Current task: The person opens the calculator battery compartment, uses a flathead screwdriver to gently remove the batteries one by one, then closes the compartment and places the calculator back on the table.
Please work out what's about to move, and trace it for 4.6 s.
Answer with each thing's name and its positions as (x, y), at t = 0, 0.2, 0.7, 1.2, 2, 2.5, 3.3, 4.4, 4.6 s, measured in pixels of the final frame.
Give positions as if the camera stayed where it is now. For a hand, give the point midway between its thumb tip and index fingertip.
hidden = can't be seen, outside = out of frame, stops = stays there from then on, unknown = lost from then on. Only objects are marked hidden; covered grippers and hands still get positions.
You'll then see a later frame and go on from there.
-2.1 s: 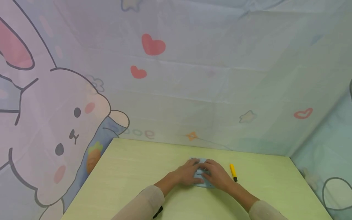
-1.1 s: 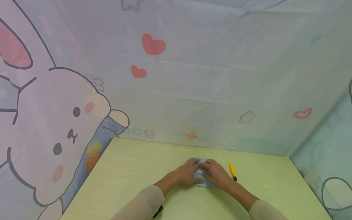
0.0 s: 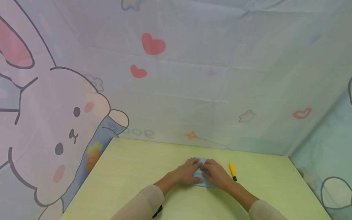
right hand: (199, 168) (199, 168) (199, 168) (199, 168) (199, 169) (199, 169) (200, 168) (206, 168) (207, 168)

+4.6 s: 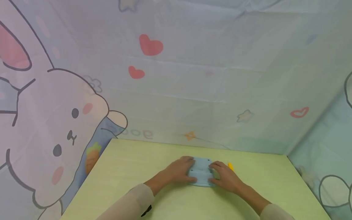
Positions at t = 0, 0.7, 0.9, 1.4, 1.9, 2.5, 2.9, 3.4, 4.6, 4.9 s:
left hand: (193, 166) (187, 167) stops

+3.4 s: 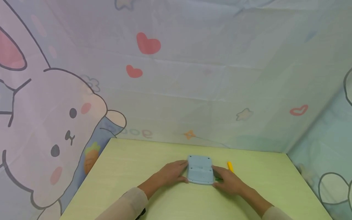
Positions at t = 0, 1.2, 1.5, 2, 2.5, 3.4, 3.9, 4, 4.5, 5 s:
light blue calculator: (200, 170) (201, 170) (201, 169) (201, 167) (203, 160) (203, 149) (203, 147) (203, 147) (202, 149) (201, 152)
left hand: (186, 167) (187, 166) (186, 165) (187, 161) (187, 155) (188, 143) stops
right hand: (209, 170) (209, 170) (209, 169) (209, 166) (212, 159) (213, 149) stops

